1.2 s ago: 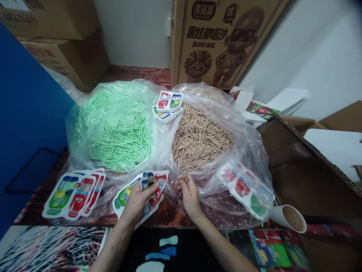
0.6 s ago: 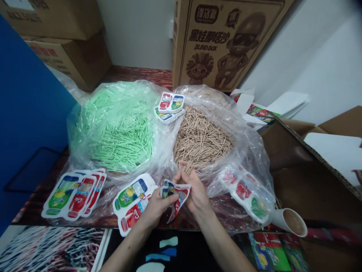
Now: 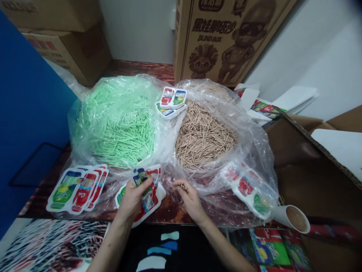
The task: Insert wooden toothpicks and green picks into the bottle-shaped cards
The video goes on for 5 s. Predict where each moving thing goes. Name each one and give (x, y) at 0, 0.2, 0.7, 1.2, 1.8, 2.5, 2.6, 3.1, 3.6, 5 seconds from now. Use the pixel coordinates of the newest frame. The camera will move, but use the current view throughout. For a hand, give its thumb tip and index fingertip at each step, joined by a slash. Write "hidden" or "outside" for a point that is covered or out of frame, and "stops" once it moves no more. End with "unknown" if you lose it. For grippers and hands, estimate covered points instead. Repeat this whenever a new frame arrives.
red and green bottle-shaped packet: (148, 187) (148, 185) (150, 183) (155, 181) (155, 181) (166, 187) (167, 187) (165, 189) (163, 180) (65, 188)
bunch of brown wooden picks: (182, 187) (181, 186) (182, 187) (181, 184) (189, 178) (199, 170) (193, 169) (177, 171) hidden hidden
left hand: (153, 179)/(151, 176) (154, 176)/(152, 173) (155, 175)/(154, 172) (160, 175)/(158, 173) (160, 176)/(159, 175) (168, 181)/(167, 182) (170, 183)/(168, 183) (169, 184)/(168, 184) (161, 176)/(163, 170) (61, 185)/(53, 179)
right hand: (177, 187)/(172, 186) (177, 186)/(173, 187) (177, 185)/(172, 187) (176, 183)/(173, 186) (199, 177)/(192, 177) (201, 158)/(201, 158) (192, 158)/(193, 154) (178, 158)/(178, 159) (173, 172)/(169, 168) (147, 156)/(142, 159)

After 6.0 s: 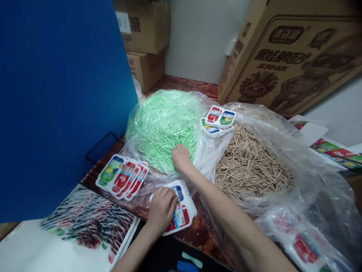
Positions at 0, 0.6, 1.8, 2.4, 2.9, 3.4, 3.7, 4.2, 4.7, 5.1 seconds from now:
red and green bottle-shaped packet: (172, 207) (172, 207) (172, 207) (172, 207) (172, 207) (173, 203) (176, 203) (180, 195) (182, 195) (206, 204)
bunch of green picks: hidden (182, 149) (187, 171) (193, 180) (203, 200) (207, 201) (209, 199) (212, 193) (214, 191) (233, 168)
left hand: (176, 197)/(178, 202) (175, 188)/(176, 192) (187, 148)/(184, 139) (194, 157)/(197, 156) (175, 195)/(176, 191) (173, 186)/(172, 185) (171, 185)/(171, 185) (174, 178)/(172, 182) (176, 182)/(174, 186) (197, 188)/(192, 199)
right hand: (174, 156)/(174, 155) (181, 144)/(180, 151) (181, 168)/(182, 167) (185, 172)/(186, 171) (199, 201)/(195, 204) (202, 200)/(196, 203) (203, 198)/(197, 200) (207, 192)/(200, 195) (208, 191)/(202, 193) (235, 161)/(233, 163)

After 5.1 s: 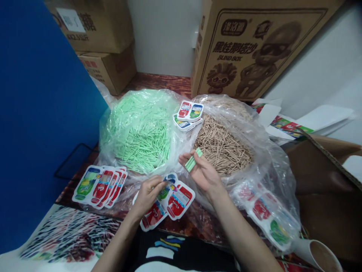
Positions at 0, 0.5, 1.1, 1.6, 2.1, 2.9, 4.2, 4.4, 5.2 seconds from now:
red and green bottle-shaped packet: (173, 196) (177, 195) (176, 186) (175, 193) (176, 189) (185, 195) (168, 191) (167, 191) (169, 196)
bunch of green picks: (193, 159) (177, 170) hidden hidden hidden hidden hidden hidden hidden
bunch of brown wooden picks: hidden hidden hidden hidden hidden hidden (222, 154) (223, 159) (229, 168)
left hand: (166, 183)/(163, 193) (170, 180)/(171, 188) (167, 176)/(171, 176) (172, 204)/(169, 203) (171, 194)/(169, 196) (188, 191)/(186, 195) (174, 187)/(172, 187) (172, 188)/(169, 187) (173, 193)/(170, 194)
right hand: (193, 153)/(193, 155) (174, 174)/(171, 167) (180, 176)/(174, 171) (181, 184)/(187, 193) (187, 185)/(192, 192) (193, 181)/(194, 188) (222, 153)/(218, 155) (221, 155)/(219, 157) (229, 163)/(227, 164)

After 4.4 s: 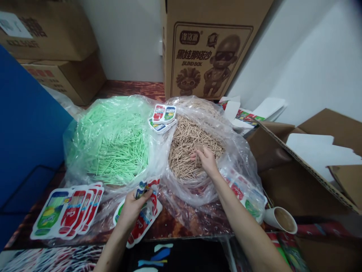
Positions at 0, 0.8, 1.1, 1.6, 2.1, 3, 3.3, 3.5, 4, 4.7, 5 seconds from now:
red and green bottle-shaped packet: (147, 197) (149, 202) (144, 206) (143, 207) (144, 205) (144, 202) (143, 195) (147, 190) (161, 187) (157, 180) (160, 182)
bunch of brown wooden picks: (198, 154) (204, 161) (206, 162) (178, 194) (175, 197) (173, 192) (172, 187) (173, 182) (171, 165) hidden hidden
left hand: (152, 192)/(151, 192) (153, 197)/(151, 199) (149, 201)/(148, 196) (147, 202)/(147, 196) (149, 200)/(148, 198) (149, 195)/(148, 193) (148, 187)/(147, 188) (152, 184)/(151, 185) (165, 183)/(164, 186) (157, 179)/(157, 180) (158, 179)/(158, 181)
right hand: (196, 150)/(195, 152) (203, 156)/(202, 158) (204, 160)/(204, 160) (173, 195)/(170, 195) (171, 196)/(166, 198) (168, 192)/(162, 195) (166, 187)/(161, 190) (168, 183)/(163, 186) (175, 154)/(173, 157) (183, 164)/(178, 165) (195, 159)/(190, 158)

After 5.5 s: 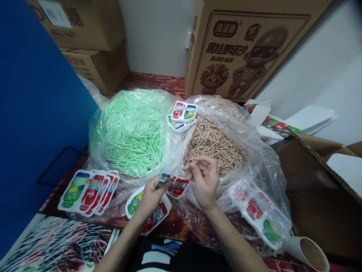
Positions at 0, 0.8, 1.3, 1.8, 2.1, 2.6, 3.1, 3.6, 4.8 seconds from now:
red and green bottle-shaped packet: (172, 185) (159, 189) (150, 193) (74, 192) (90, 193) stops
left hand: (172, 182)/(170, 186) (157, 187)/(157, 190) (151, 190)/(152, 191) (77, 187)/(73, 184) (92, 190)/(86, 179) (91, 186)/(80, 178) (90, 183)/(77, 175) (135, 162)/(136, 156) (140, 192)/(143, 186)
right hand: (192, 164)/(197, 162) (174, 172)/(177, 175) (157, 185)/(155, 189) (159, 189)/(156, 190) (153, 176)/(151, 180) (142, 170)/(141, 165) (146, 156)/(145, 159) (143, 151)/(146, 152) (150, 152)/(153, 153)

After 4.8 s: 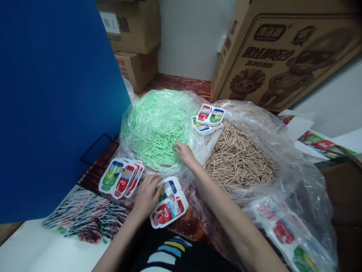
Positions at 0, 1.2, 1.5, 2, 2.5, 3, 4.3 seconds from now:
red and green bottle-shaped packet: (166, 202) (162, 191) (164, 191) (163, 186) (163, 187) (163, 185) (164, 190)
bunch of green picks: (176, 148) (190, 188) (191, 190) (192, 188) (192, 191) (194, 194) (195, 172)
left hand: (162, 185)/(165, 180) (159, 181)/(158, 180) (159, 180)/(158, 181) (156, 177)/(155, 180) (157, 177)/(154, 181) (157, 177)/(154, 180) (161, 179)/(158, 184)
right hand: (174, 149)/(177, 151) (187, 188)/(184, 189) (188, 190)/(185, 190) (188, 189)/(184, 190) (188, 192)/(183, 194) (189, 193)/(184, 194) (191, 173)/(187, 174)

